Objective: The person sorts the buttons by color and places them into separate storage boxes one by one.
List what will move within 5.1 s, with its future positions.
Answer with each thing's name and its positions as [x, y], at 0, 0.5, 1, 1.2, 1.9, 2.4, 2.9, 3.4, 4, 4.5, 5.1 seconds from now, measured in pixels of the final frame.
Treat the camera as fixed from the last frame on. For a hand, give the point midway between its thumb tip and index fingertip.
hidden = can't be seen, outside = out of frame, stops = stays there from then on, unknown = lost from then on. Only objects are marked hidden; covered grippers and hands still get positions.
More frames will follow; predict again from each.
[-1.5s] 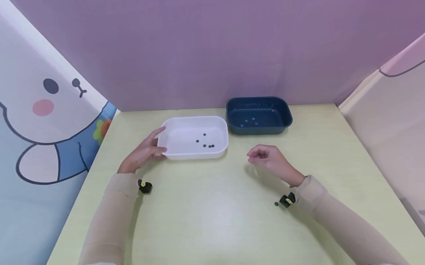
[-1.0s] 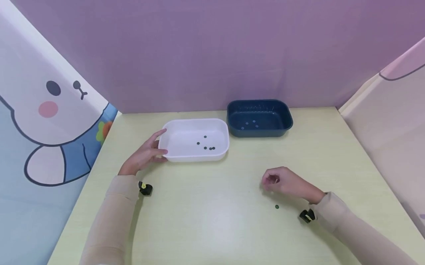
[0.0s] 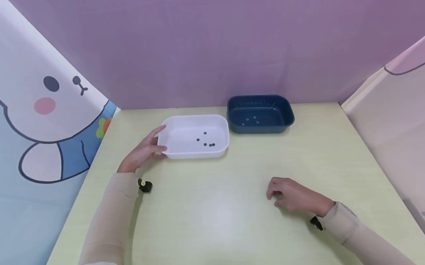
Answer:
dark green button: hidden hidden hidden hidden hidden [269, 190] [268, 188] [267, 182] [263, 168] [253, 152] [246, 146]
right hand: [272, 204] [271, 200] [272, 198] [272, 198] [275, 196] [269, 193] [268, 191] [267, 185] [263, 170] [252, 154] [245, 147]

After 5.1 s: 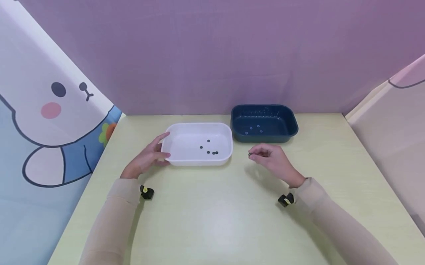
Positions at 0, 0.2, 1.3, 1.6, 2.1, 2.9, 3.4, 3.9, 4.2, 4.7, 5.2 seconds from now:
dark green button: [250, 154] [246, 151] [236, 146] [234, 146] [229, 145] [223, 144] [218, 144] [214, 144] [212, 144] [208, 144] [206, 158]
right hand: [249, 155] [245, 153] [235, 147] [233, 147] [228, 146] [222, 145] [216, 146] [212, 145] [210, 145] [207, 145] [205, 142]

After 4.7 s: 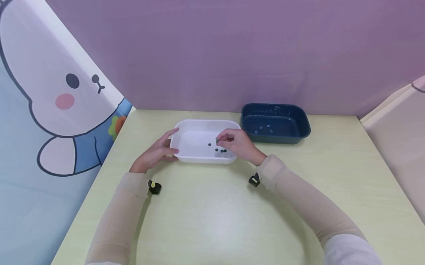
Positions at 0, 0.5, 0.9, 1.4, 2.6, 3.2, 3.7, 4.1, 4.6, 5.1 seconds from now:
dark green button: [217, 141] [214, 155] [214, 155] [214, 155] hidden hidden hidden hidden hidden hidden
white plastic storage box: [206, 141] [206, 141] [206, 141] [206, 141] [207, 133] [208, 128] [207, 125] stops
left hand: [177, 139] [177, 139] [178, 139] [177, 139] [177, 131] [178, 125] [179, 123] [179, 120] [176, 121] [199, 159]
right hand: [216, 143] [215, 140] [216, 141] [229, 153] [232, 149] [232, 142] [231, 138] [230, 136] [236, 152] [253, 181]

